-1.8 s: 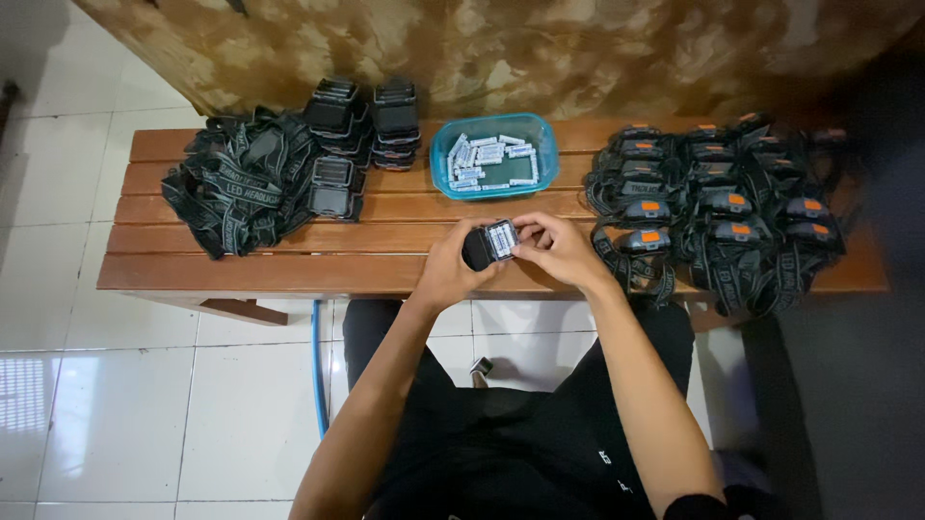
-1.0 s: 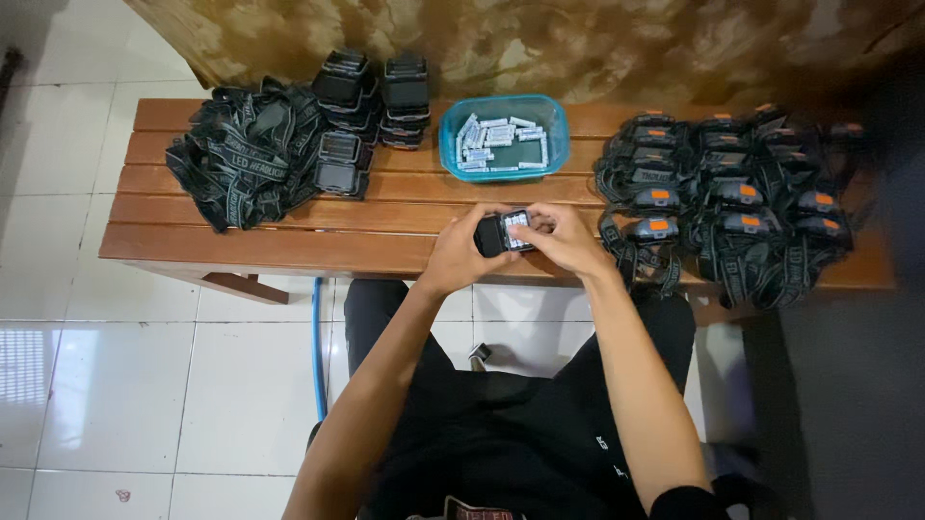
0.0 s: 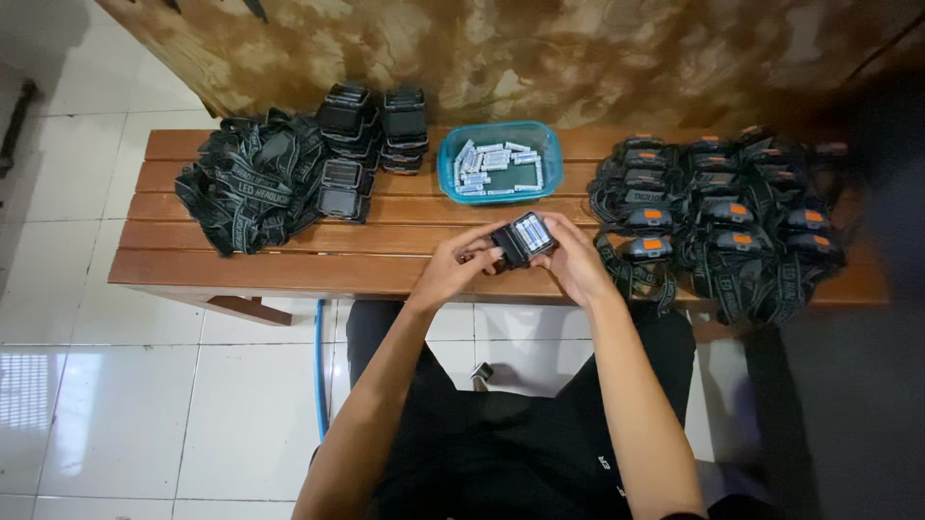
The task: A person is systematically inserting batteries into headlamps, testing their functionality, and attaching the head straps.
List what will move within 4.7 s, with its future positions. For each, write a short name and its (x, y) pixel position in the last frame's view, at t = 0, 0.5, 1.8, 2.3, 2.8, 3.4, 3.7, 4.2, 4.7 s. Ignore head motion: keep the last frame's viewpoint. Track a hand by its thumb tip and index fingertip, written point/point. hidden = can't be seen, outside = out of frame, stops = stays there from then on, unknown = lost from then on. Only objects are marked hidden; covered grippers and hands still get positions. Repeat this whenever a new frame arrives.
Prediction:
black headlamp with orange button: (525, 238) (506, 244) (509, 249) stops
left hand: (499, 255)/(504, 222) (502, 251)/(495, 228) (503, 264)/(502, 232) (504, 250)/(503, 237) (502, 253)/(500, 244) (505, 261)/(500, 223) (507, 257)/(506, 230) (505, 259)/(498, 229) (505, 266)/(492, 244)
right hand: (546, 220)/(534, 213) (515, 246)/(510, 223) (519, 245)/(514, 230) (519, 245)/(512, 237) (516, 245)/(510, 240) (514, 249)/(513, 229) (515, 248)/(515, 230) (498, 270)/(508, 237) (501, 264)/(510, 242)

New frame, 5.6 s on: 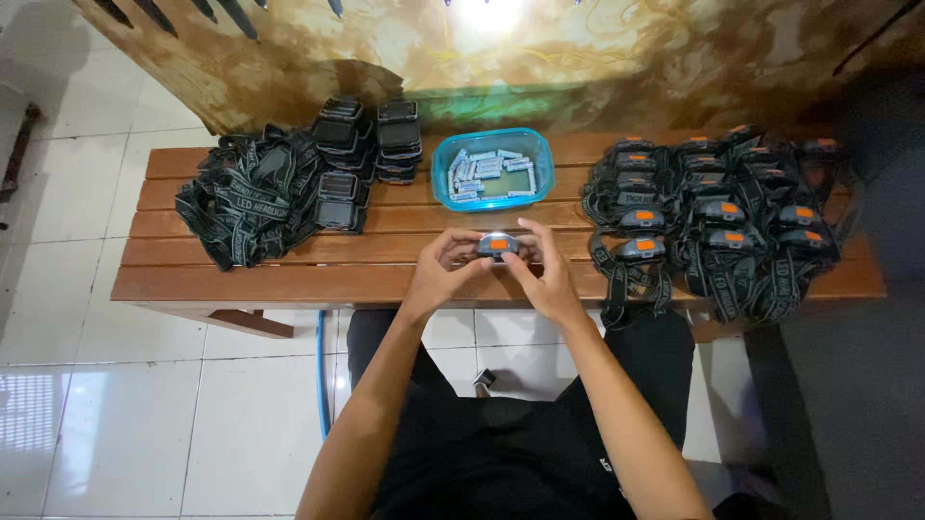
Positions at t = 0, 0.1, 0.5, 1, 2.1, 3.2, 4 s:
left hand: (494, 264)/(481, 233) (494, 266)/(481, 233) (490, 255)/(478, 238) (496, 267)/(482, 246) (513, 271)/(502, 236) stops
right hand: (506, 256)/(521, 224) (505, 255)/(513, 227) (497, 267)/(509, 231) (503, 264)/(502, 248) (517, 253)/(513, 237) stops

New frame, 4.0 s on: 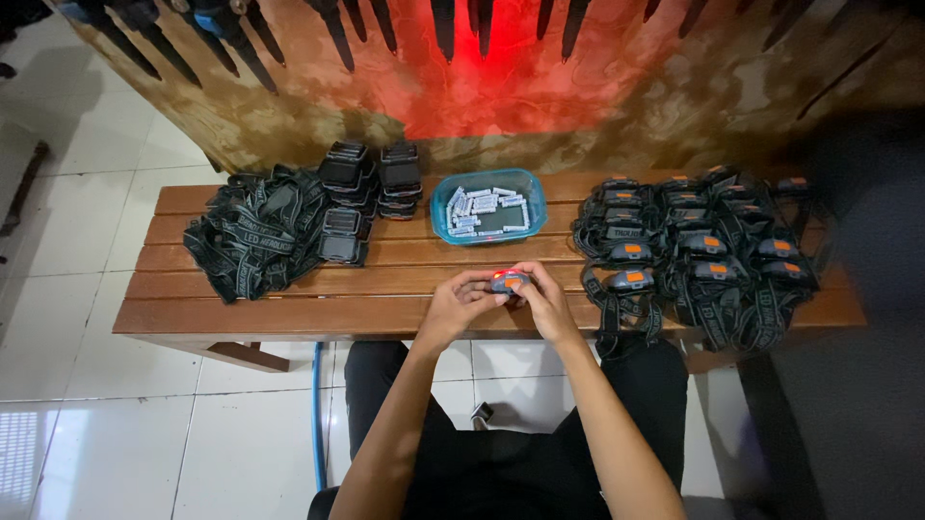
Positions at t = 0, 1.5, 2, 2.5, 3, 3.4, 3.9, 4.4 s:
left hand: (508, 300)/(498, 268) (508, 299)/(498, 270) (507, 300)/(497, 271) (507, 303)/(499, 273) (505, 291)/(494, 266) (486, 274)/(486, 262) (490, 275)/(485, 257) (490, 282)/(484, 259)

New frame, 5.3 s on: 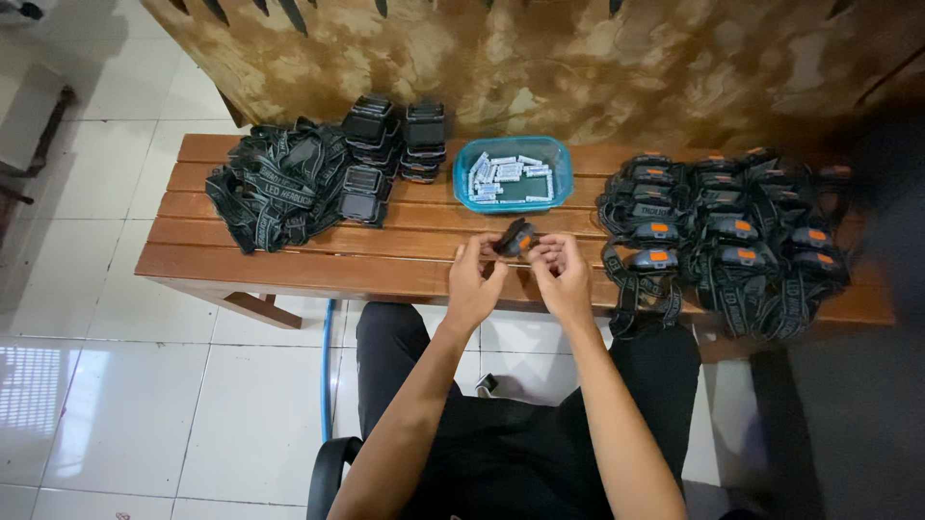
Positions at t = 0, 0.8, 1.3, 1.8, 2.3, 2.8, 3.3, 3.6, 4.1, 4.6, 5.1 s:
black and grey head strap: hidden hidden (286, 203) (285, 173) (510, 304) (513, 321) (519, 292) (510, 309) (504, 326) (496, 339) (523, 287)
left hand: (503, 262)/(500, 237) (454, 251)/(456, 238) (301, 210)/(292, 200) (283, 126)/(281, 130) (530, 262)/(539, 274) (483, 313)/(491, 260) (454, 277)/(448, 254) (481, 270)/(489, 260) (478, 287)/(493, 285) (511, 305)/(521, 292) (513, 260)/(518, 262)
right hand: (535, 258)/(540, 242) (543, 252)/(545, 230) (542, 255)/(545, 236) (544, 256)/(549, 239) (536, 292)/(529, 262) (546, 335)/(545, 277) (585, 300)/(589, 277) (530, 332)/(529, 297) (502, 364)/(491, 352) (503, 337)/(514, 295) (537, 265)/(544, 272)

